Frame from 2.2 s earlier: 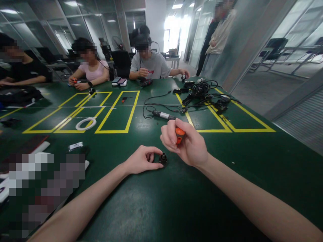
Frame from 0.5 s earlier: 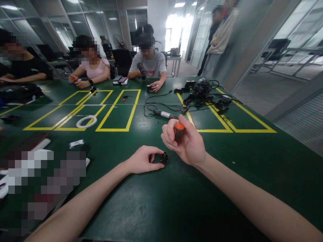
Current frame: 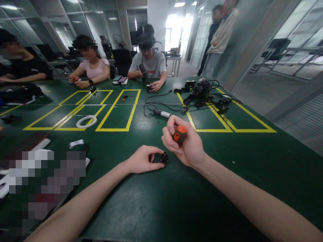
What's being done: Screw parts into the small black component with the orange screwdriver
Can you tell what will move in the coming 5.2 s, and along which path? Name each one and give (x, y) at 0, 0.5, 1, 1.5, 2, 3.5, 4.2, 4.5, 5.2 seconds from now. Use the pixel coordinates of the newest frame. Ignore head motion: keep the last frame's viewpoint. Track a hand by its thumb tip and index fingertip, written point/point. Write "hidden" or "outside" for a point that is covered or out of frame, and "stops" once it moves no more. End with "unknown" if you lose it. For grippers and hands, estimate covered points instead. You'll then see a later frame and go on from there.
orange and black screwdriver: (180, 135) (175, 128) (178, 132) (177, 131) (176, 132) stops
right hand: (153, 119)/(153, 136) (159, 122)/(151, 127) (160, 121)/(155, 138) (160, 124)/(155, 136) (160, 130)/(154, 136) (164, 129)/(156, 132) (161, 129)/(153, 135) stops

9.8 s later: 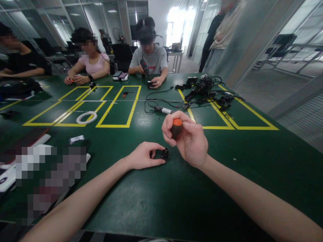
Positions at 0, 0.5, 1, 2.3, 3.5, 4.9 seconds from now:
right hand: (159, 123)/(150, 131) (161, 122)/(150, 131) (161, 122)/(152, 128) (155, 130)/(149, 127) (155, 129)/(152, 126) (154, 124)/(145, 127)

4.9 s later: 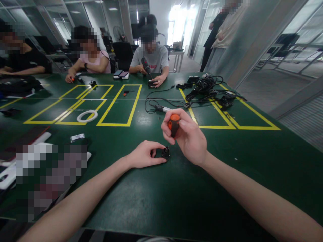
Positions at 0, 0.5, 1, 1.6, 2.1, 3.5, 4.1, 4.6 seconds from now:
right hand: (156, 122)/(146, 125) (159, 119)/(149, 125) (158, 123)/(155, 121) (163, 118)/(156, 124) (162, 117)/(155, 123) (156, 127)/(149, 128) (154, 126)/(148, 128) (163, 118)/(150, 125)

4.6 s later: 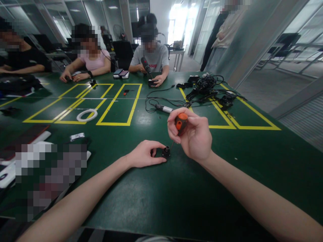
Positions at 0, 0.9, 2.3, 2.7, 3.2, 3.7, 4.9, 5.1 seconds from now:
orange and black screwdriver: (181, 124) (180, 123) (182, 126) (182, 123) (178, 126) (182, 124) (173, 126) (176, 126)
right hand: (164, 117)/(150, 124) (161, 104)/(160, 117) (162, 108)/(160, 118) (163, 106)/(161, 118) (161, 115)/(155, 124) (164, 113)/(161, 120) (152, 119)/(152, 120) (161, 119)/(151, 121)

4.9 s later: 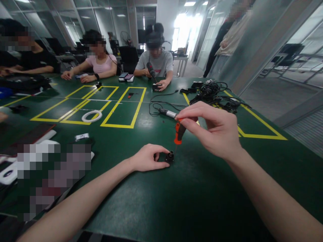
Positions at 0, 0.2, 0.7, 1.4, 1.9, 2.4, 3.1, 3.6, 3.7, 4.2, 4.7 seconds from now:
orange and black screwdriver: (180, 132) (183, 132) (187, 132) (187, 133) stops
right hand: (159, 124)/(158, 125) (167, 124)/(158, 126) (174, 127)/(161, 129) (176, 129)/(160, 128) (173, 128)/(158, 123) (171, 131)/(160, 126) (174, 132)/(160, 134) (176, 130)/(164, 136) (177, 129)/(165, 137) (173, 127)/(159, 127) (171, 125)/(158, 127)

